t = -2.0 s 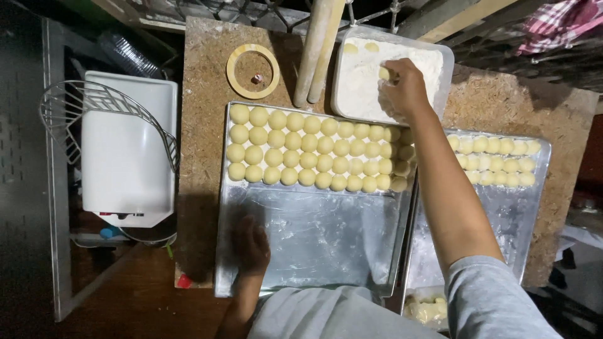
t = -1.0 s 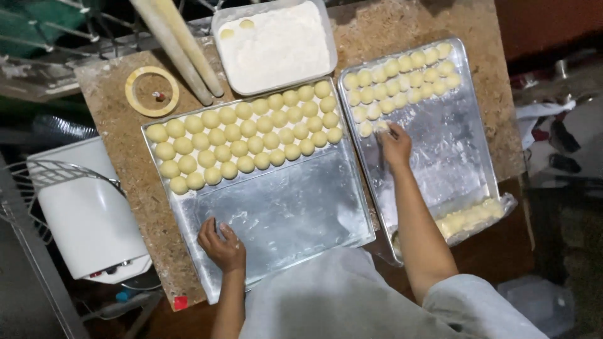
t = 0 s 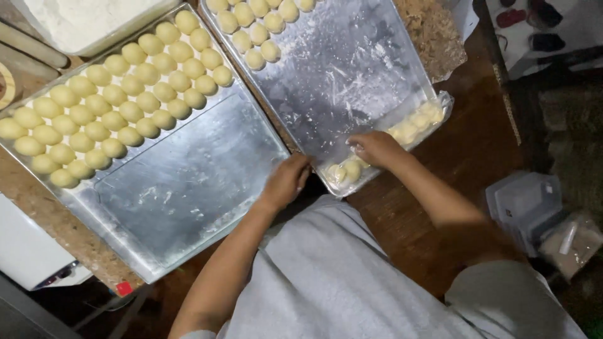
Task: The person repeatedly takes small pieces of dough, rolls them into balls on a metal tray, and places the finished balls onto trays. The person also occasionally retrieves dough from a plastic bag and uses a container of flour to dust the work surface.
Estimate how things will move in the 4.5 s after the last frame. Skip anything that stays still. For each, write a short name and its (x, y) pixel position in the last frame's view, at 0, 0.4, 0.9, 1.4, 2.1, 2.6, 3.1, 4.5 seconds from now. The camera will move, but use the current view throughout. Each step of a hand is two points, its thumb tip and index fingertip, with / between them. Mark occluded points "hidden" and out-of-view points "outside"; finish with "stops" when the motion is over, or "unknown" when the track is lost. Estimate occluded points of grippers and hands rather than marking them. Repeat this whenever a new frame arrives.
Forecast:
yellow dough ball: (336, 174) (352, 175) (339, 176) (190, 194) (183, 199) stops
yellow dough ball: (351, 169) (350, 167) (349, 164) (235, 169) (235, 176) stops
clear plastic bag: (396, 141) (396, 148) (396, 157) (392, 154) (396, 154) (370, 171) (406, 166) (396, 129)
left hand: (309, 169)/(313, 163) (348, 194)/(348, 171) (344, 188)/(340, 173) (192, 199)/(176, 189) (342, 196)/(336, 177) (387, 153)/(403, 136) (468, 192)/(448, 135) (406, 193)/(351, 154)
right hand: (358, 151)/(347, 143) (361, 178)/(346, 162) (353, 165)/(349, 158) (247, 198)/(231, 177) (398, 166)/(399, 163) (425, 171)/(428, 157) (461, 172)/(442, 161) (288, 120)/(288, 121)

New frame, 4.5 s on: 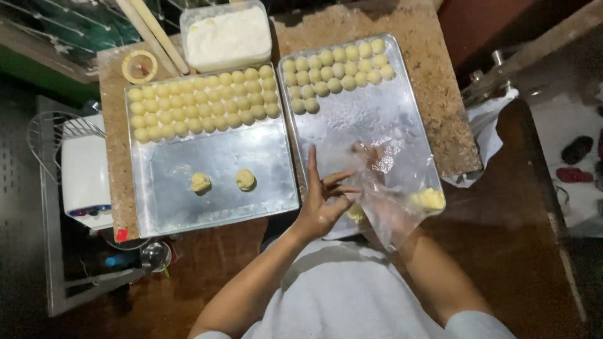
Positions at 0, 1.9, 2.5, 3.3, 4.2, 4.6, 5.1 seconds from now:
yellow dough ball: (200, 183) (200, 183) (200, 183) (191, 176) (188, 167) (176, 169) (175, 184)
yellow dough ball: (245, 179) (245, 179) (245, 179) (240, 173) (240, 162) (255, 162) (266, 178)
left hand: (348, 200)/(310, 148) (190, 141)/(191, 132) (225, 154)/(224, 142) (193, 166)/(196, 162) (198, 164)/(198, 151) (192, 164)/(185, 148) (181, 180)/(175, 165)

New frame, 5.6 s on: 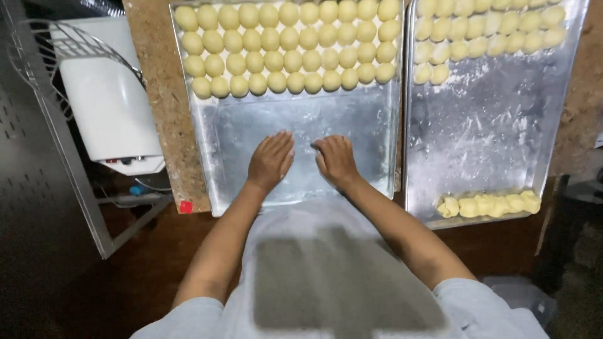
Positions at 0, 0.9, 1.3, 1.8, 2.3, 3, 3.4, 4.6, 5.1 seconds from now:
yellow dough ball: (274, 154) (245, 152) (247, 165) (274, 149) (265, 164) (263, 132) (256, 144) (255, 125) (268, 131)
yellow dough ball: (333, 154) (366, 143) (359, 159) (338, 143) (349, 156) (341, 135) (366, 141) (346, 123) (346, 123)
left hand: (286, 149)/(288, 138) (268, 134)/(267, 128) (267, 147)/(263, 145) (290, 138)/(287, 137) (277, 149)/(275, 149) (285, 124)/(282, 124) (214, 132)/(207, 115) (279, 121)/(277, 122) (280, 137)/(274, 138)
right hand: (325, 150)/(320, 140) (349, 130)/(348, 125) (342, 145)/(339, 135) (321, 137)/(327, 135) (330, 142)/(334, 141) (327, 137)/(336, 119) (344, 124)/(349, 125) (352, 130)/(361, 109) (353, 133)/(366, 110)

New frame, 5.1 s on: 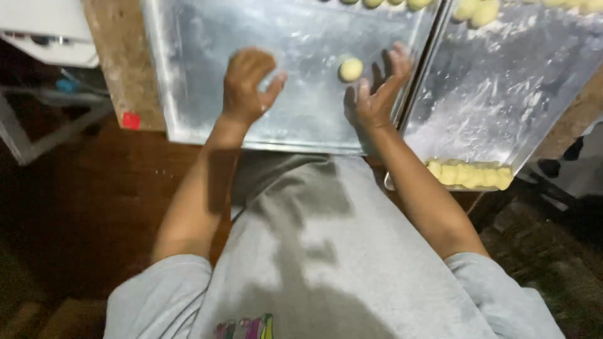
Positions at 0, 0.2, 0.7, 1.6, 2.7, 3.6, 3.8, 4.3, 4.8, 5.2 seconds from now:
yellow dough ball: (254, 75) (242, 90) (250, 94) outside (550, 10) (498, 31) stops
yellow dough ball: (351, 70) (351, 70) (351, 70) (351, 70) (351, 70) (351, 70) (352, 83) (392, 60) outside outside
left hand: (270, 87)/(262, 86) (182, 74)/(189, 58) (204, 74)/(202, 57) (210, 57)/(205, 45) (229, 54)/(220, 46) (229, 61)/(219, 54) (229, 61)/(219, 54) (228, 55)/(217, 49) (222, 55)/(211, 47) (228, 58)/(212, 49)
right hand: (359, 97)/(382, 72) (282, 109)/(278, 89) (248, 110)/(239, 99) outside (541, 14)/outside (352, 108)/(361, 66) (348, 98)/(353, 75) (401, 63)/(389, 42) outside outside

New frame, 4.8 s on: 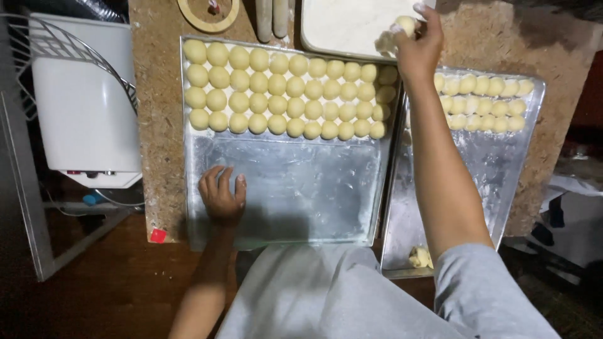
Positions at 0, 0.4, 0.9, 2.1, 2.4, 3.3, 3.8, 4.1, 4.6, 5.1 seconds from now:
yellow dough ball: (405, 26) outside outside (460, 145) stops
white serrated dough scraper: hidden hidden hidden hidden outside (464, 31) (452, 35) hidden hidden hidden
left hand: (238, 175)/(230, 170) (242, 176)/(230, 171) (243, 173)/(234, 167) (245, 177)/(237, 172) (242, 176)/(235, 171) (246, 175)/(238, 170) (249, 172)/(240, 168) (256, 175)/(245, 171) (263, 183)/(252, 179) (298, 197)/(288, 181)
right hand: (397, 33)/(410, 13) (370, 7)/outside (373, 1)/outside (378, 27)/(388, 24) (396, 14)/outside (484, 43)/(489, 26) (459, 88)/(459, 75) (355, 183)/(349, 168) (435, 247)/(438, 226) (402, 264)/(413, 244)

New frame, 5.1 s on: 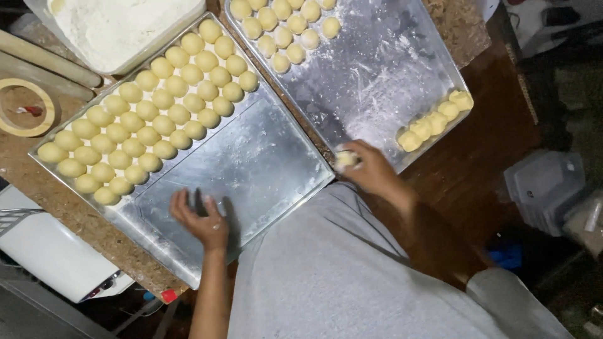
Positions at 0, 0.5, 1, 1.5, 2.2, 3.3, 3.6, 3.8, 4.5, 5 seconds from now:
yellow dough piece: (347, 159) (205, 211) (195, 211) (192, 211) (194, 214) (215, 219) (196, 236) (196, 208) (208, 217) (182, 210)
yellow dough piece: (409, 140) (409, 140) (404, 138) (251, 154) (264, 157) (274, 169) (282, 164) (254, 161) (272, 169) (273, 151)
left hand: (208, 195)/(193, 188) (192, 201)/(196, 200) (205, 200)/(174, 196) (200, 194)/(171, 190) (206, 184)/(176, 176) (218, 206)/(214, 196) (197, 216)/(191, 209) (203, 192)/(190, 183) (213, 203)/(208, 198) (194, 196)/(192, 193)
right hand: (345, 177)/(341, 153) (375, 150)/(369, 123) (395, 146)/(401, 133) (252, 171)/(254, 165) (230, 168)/(228, 145) (258, 172)/(241, 157) (268, 162)/(253, 150) (240, 169)/(225, 158) (261, 174)/(260, 168) (260, 164)/(255, 156)

